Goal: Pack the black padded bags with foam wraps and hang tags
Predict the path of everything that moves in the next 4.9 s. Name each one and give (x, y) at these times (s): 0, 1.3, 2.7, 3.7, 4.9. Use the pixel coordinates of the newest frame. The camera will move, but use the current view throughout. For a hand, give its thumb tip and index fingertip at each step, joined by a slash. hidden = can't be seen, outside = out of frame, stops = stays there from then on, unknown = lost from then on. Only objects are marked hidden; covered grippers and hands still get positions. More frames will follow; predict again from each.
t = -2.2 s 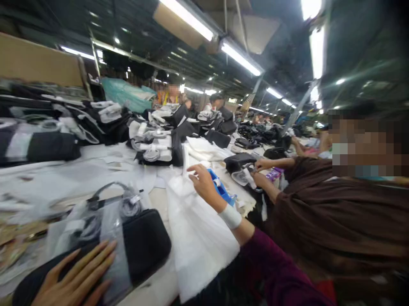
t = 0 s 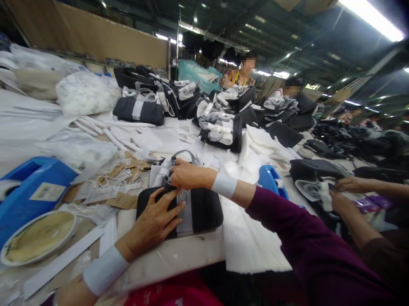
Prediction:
black padded bag with wrapped handles: (182, 208) (183, 205) (173, 202) stops
brown hang tag with string: hidden hidden (117, 137) (134, 99) (123, 174)
left hand: (179, 216)/(185, 205) (171, 212)/(180, 202) (113, 130)/(114, 130) (122, 158)/(129, 162) (117, 124)/(113, 151)
right hand: (176, 184)/(181, 185) (204, 182)/(206, 175) (152, 153)/(141, 148) (121, 108)/(123, 112) (128, 154)/(116, 160)

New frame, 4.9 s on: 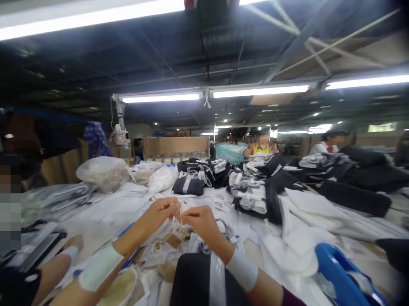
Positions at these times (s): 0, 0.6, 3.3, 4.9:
black padded bag with wrapped handles: (208, 279) (208, 279) (229, 247) (230, 263)
brown hang tag with string: (180, 231) (191, 247) hidden (223, 216)
left hand: (182, 205)/(178, 218) (192, 201)/(185, 214) (221, 226)/(225, 225) (222, 220)/(218, 215)
right hand: (183, 220)/(178, 223) (199, 217)/(202, 216) (225, 224)/(223, 226) (225, 215)/(226, 215)

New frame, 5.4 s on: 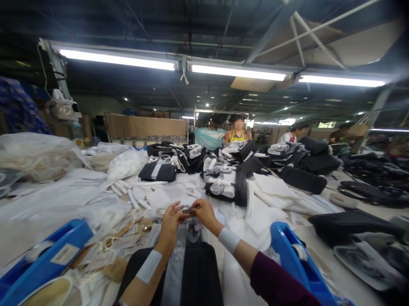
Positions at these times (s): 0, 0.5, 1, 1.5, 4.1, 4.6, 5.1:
black padded bag with wrapped handles: (179, 272) (179, 272) (179, 272) (178, 279) (184, 303) (191, 298) outside
brown hang tag with string: (188, 211) (192, 211) (196, 213) (215, 234) (204, 246) stops
left hand: (183, 212)/(182, 202) (186, 214)/(189, 217) (194, 215)/(197, 216) (181, 214)/(186, 208) (207, 290)/(213, 284) (210, 288)/(212, 282) (216, 278)/(215, 285)
right hand: (192, 212)/(191, 210) (193, 222)/(190, 212) (197, 214)/(192, 215) (218, 230)/(205, 228) outside/(209, 289) (270, 226)/(257, 215) (267, 214)/(259, 212)

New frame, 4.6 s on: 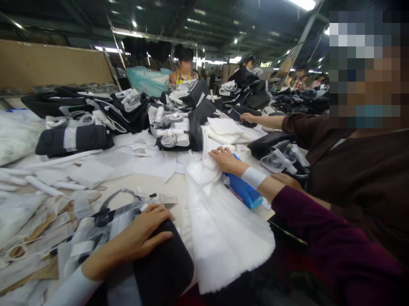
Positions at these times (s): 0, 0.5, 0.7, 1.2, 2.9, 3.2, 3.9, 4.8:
black padded bag with wrapped handles: (144, 259) (147, 267) (147, 266) (153, 263) (141, 244) (145, 272) (142, 266) (121, 217)
white foam wrap: hidden (213, 145) (218, 142) (222, 241) (194, 248) (197, 245) (183, 233) (179, 224)
left hand: (171, 233)/(174, 226) (176, 221)/(178, 225) (175, 224)/(180, 225) (173, 222)/(172, 229) (164, 224)/(167, 227) (169, 221)/(173, 228) (170, 228)/(170, 232) (177, 219)/(169, 223)
right hand: (221, 161)/(210, 156) (218, 152)/(211, 153) (222, 140)/(215, 137) (210, 214)/(196, 194) (166, 235)/(163, 228) (218, 239)/(191, 227) (185, 244)/(192, 238) unknown

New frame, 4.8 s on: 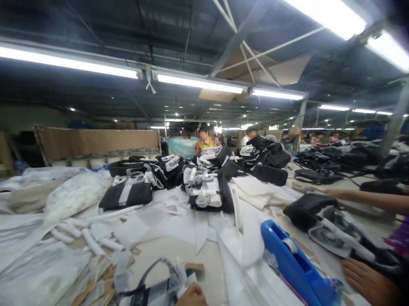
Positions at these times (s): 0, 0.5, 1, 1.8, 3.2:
black padded bag with wrapped handles: (157, 296) outside outside outside outside

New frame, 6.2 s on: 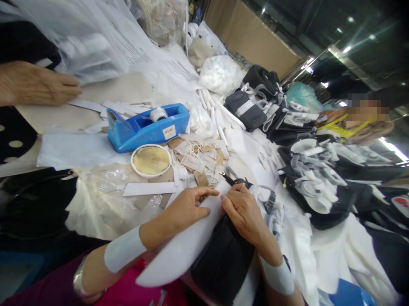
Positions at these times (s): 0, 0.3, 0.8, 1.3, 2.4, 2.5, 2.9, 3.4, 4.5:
black padded bag with wrapped handles: (230, 255) (231, 258) (229, 254) (229, 253) (236, 256) (236, 259) (241, 261) (236, 257) hidden
white foam wrap: (183, 242) (186, 245) (186, 235) (200, 217) (211, 210) (211, 208) (209, 202) (219, 194) hidden
left hand: (207, 213)/(219, 194) (206, 215)/(219, 197) (196, 207)/(213, 201) (190, 237)/(199, 242) (212, 248)/(208, 235) (211, 247)/(207, 232) (228, 240)/(221, 212) (226, 227)/(222, 209) unknown
right hand: (223, 196)/(231, 217) (224, 197)/(232, 217) (212, 199)/(215, 211) (211, 198)/(221, 212) (206, 204)/(220, 220) (207, 204)/(220, 220) (211, 202)/(225, 215) (236, 180)/(230, 193) (212, 188)/(216, 192)

